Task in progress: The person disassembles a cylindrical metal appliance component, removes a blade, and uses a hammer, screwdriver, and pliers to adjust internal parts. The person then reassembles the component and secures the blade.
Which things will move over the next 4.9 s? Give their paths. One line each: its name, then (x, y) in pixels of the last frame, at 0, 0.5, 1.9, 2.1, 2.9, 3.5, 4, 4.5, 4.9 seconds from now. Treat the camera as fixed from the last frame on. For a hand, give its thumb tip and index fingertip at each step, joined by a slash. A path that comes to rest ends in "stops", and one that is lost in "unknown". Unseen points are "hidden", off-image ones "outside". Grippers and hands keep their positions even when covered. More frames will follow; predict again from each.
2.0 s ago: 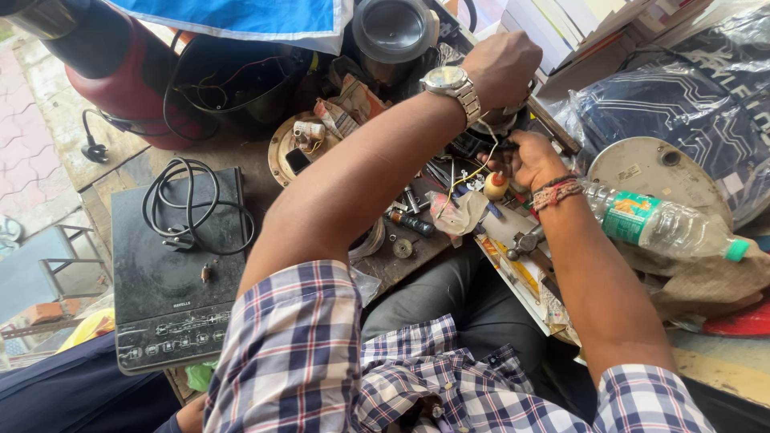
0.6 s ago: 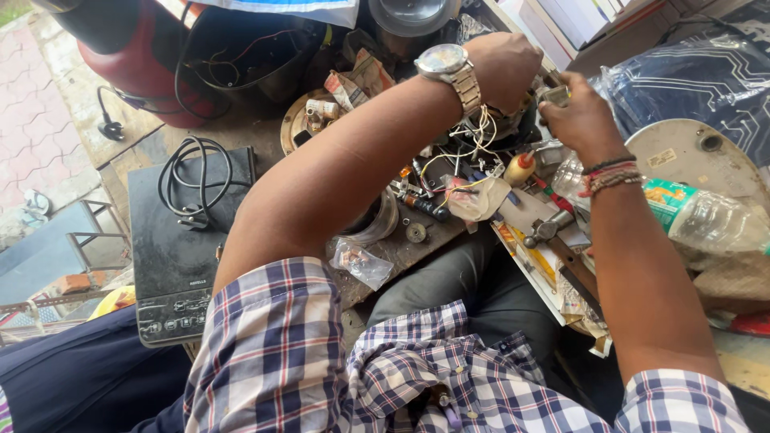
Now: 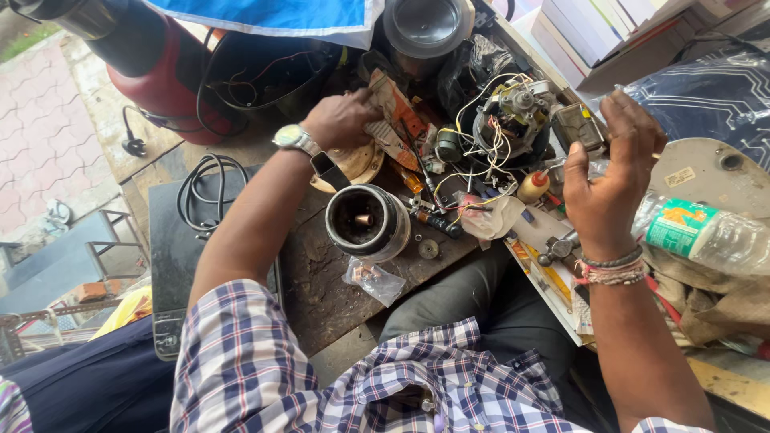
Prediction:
ball-peen hammer with wooden handle: (565, 256) (565, 256) (565, 256) (565, 256) (565, 256) (565, 256) (569, 272) stops
steel punch rod: hidden hidden (424, 76) (419, 95) (392, 213) (329, 200) (336, 197) (339, 197) (344, 188)
crumpled orange and white packet: (397, 118) (373, 75) (296, 55) stops
left hand: (368, 143)/(383, 120) (317, 44)/(316, 42) (419, 80)/(411, 77) unknown
right hand: (580, 147)/(605, 108) (579, 166)/(582, 146) (516, 289)/(514, 271) (577, 293)/(586, 263) (574, 290)/(586, 269) (574, 293)/(590, 271) (575, 298)/(592, 272) (575, 296)/(590, 270) (575, 293)/(583, 264)

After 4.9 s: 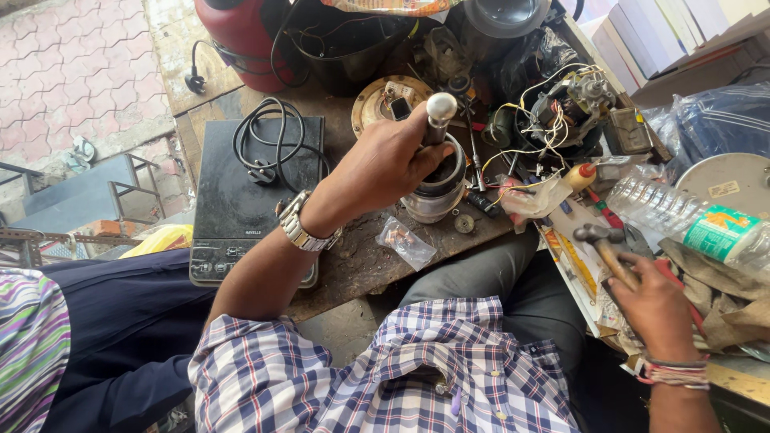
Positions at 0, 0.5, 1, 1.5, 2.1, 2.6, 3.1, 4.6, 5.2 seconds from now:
ball-peen hammer with wooden handle: (611, 255) (617, 189) (572, 24) (479, 76) (499, 43) hidden hidden (486, 18) (455, 85)
left hand: (450, 152)/(440, 124) (446, 154)/(438, 120) (441, 151)/(436, 125) (438, 155)/(434, 126) (435, 140)/(438, 107) (432, 146)/(436, 118) (434, 149)/(436, 123) stops
right hand: (611, 281)/(624, 255) (630, 235)/(647, 197) (578, 133)/(584, 58) (530, 161)/(507, 81) (566, 112)/(555, 59) (517, 135)/(501, 78) (591, 103)/(585, 19) (527, 155)/(512, 80) (534, 175)/(504, 98)

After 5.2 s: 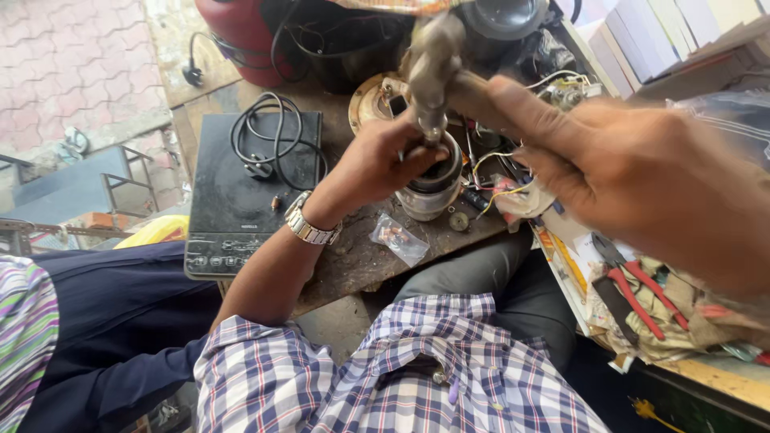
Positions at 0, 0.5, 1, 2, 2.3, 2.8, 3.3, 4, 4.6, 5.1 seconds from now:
steel mixer jar with black base and handle: (428, 183) (428, 183) (428, 183) (428, 183) (428, 183) (428, 183) (428, 183) (493, 185) (504, 202) (421, 249)
ball-peen hammer with wooden handle: (463, 87) (688, 121) (663, 97) outside (718, 260) (633, 272) (606, 251) stops
steel punch rod: (431, 125) (396, 86) (428, 118) (464, 186) (544, 237) (595, 237) stops
left hand: (441, 153)/(440, 128) (424, 118)/(416, 90) (444, 145)/(442, 121) (500, 194)/(508, 165) (565, 278)/(583, 269) (556, 234)/(576, 218) (477, 189)/(424, 129) (472, 161)/(519, 165) (471, 167)/(512, 171) (407, 210)/(440, 217)
right hand: (538, 177)/(511, 101) (670, 211)/(702, 142) (690, 194)/(722, 121) (713, 266)/(715, 255) (666, 294)/(694, 266) (602, 298)/(615, 278) (591, 287)/(610, 267) (531, 249)/(608, 207) (543, 239)/(582, 214) (577, 236)/(584, 228)

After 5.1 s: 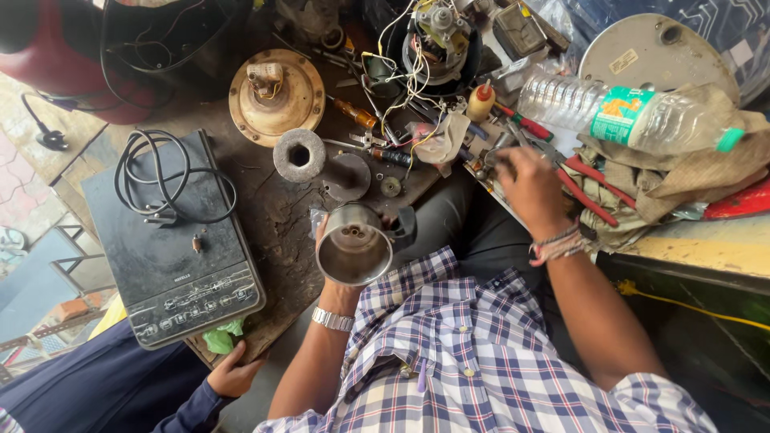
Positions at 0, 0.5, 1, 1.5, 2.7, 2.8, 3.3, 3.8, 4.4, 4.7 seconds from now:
steel mixer jar with black base and handle: (356, 244) (346, 244) (335, 249) (351, 242) (413, 191) (409, 189) (408, 224) (411, 220) (408, 214) (402, 212)
T-handle tap wrench: (375, 108) (375, 108) (375, 108) (377, 127) (454, 225) (475, 222) (498, 240) (491, 227) (492, 236) (478, 232)
left hand: (321, 216)/(359, 206) (311, 226)/(334, 212) (299, 229)/(328, 216) (307, 223)/(345, 210) (360, 167)/(384, 161) (360, 173)/(383, 162) (368, 201)/(388, 185) (364, 210)/(374, 178) (357, 189)/(377, 183) (359, 192)/(379, 176)
right hand: (497, 166)/(499, 156) (398, 192)/(390, 183) (382, 125)/(385, 114) (389, 125)/(383, 110) (486, 254)/(480, 230) (484, 245)/(482, 220) (490, 247)/(486, 224) (495, 236)/(495, 220) (488, 255)/(482, 234) (471, 258)/(461, 238)

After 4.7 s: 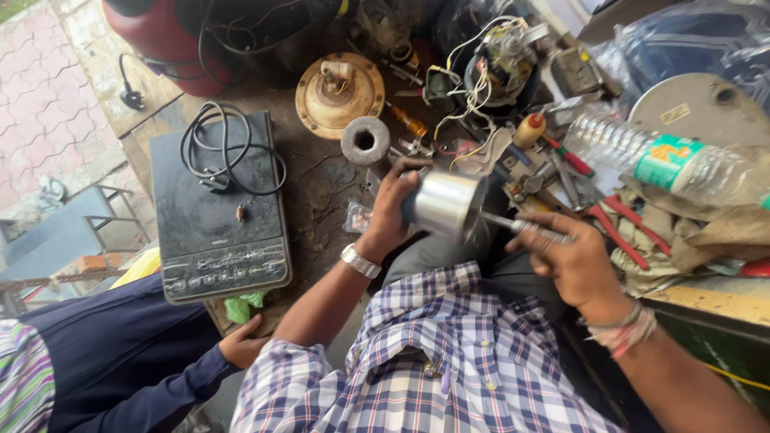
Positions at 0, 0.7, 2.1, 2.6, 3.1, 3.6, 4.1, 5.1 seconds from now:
T-handle tap wrench: (525, 227) (515, 245) (514, 220) (502, 223) (493, 209) (492, 220) (494, 242) (515, 224)
left hand: (412, 174)/(431, 166) (413, 168)/(440, 175) (416, 159)/(436, 156) (412, 167)/(431, 166) (410, 152)/(435, 148) (428, 157)/(440, 159) (437, 162)/(450, 168) (408, 163)/(426, 162)
right hand: (513, 251)/(506, 232) (510, 259)/(506, 243) (519, 240)/(507, 222) (501, 240)/(492, 222) (489, 212)/(486, 193) (522, 245)/(498, 220) (514, 266)/(508, 241) (537, 271)/(537, 268)

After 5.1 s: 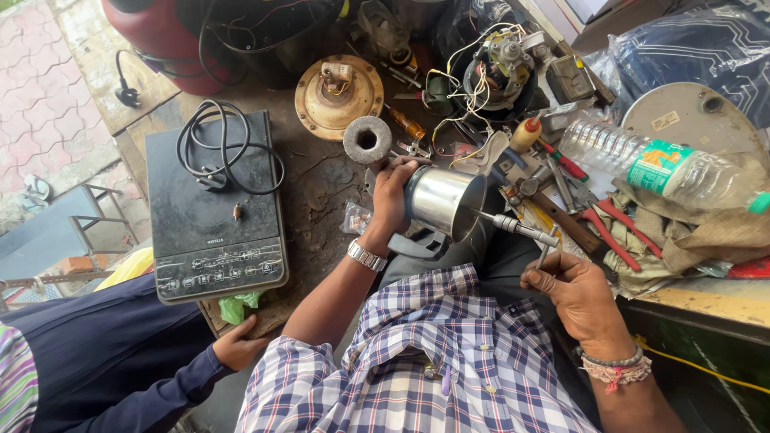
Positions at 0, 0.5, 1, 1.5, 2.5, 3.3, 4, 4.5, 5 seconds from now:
steel mixer jar with black base and handle: (445, 203) (451, 212) (459, 216) (457, 222) (466, 228) (453, 209) (467, 227) (458, 222) (451, 213)
T-handle tap wrench: (515, 226) (512, 243) (505, 251) (503, 260) (504, 271) (494, 239) (501, 268) (494, 253) (482, 248)
left hand: (410, 165)/(427, 164) (419, 171)/(434, 169) (433, 179)/(446, 175) (434, 179)/(451, 173) (445, 192)/(460, 181) (436, 159)/(449, 165) (448, 189)/(463, 182) (440, 184)/(452, 180) (437, 171)/(446, 174)
right hand: (536, 273)/(536, 270) (530, 249)/(511, 235) (506, 245)/(491, 233) (504, 259)/(490, 241) (512, 248)/(493, 246) (501, 256)/(503, 235) (484, 265)/(482, 246) (491, 256)/(485, 241) (495, 246)/(483, 239)

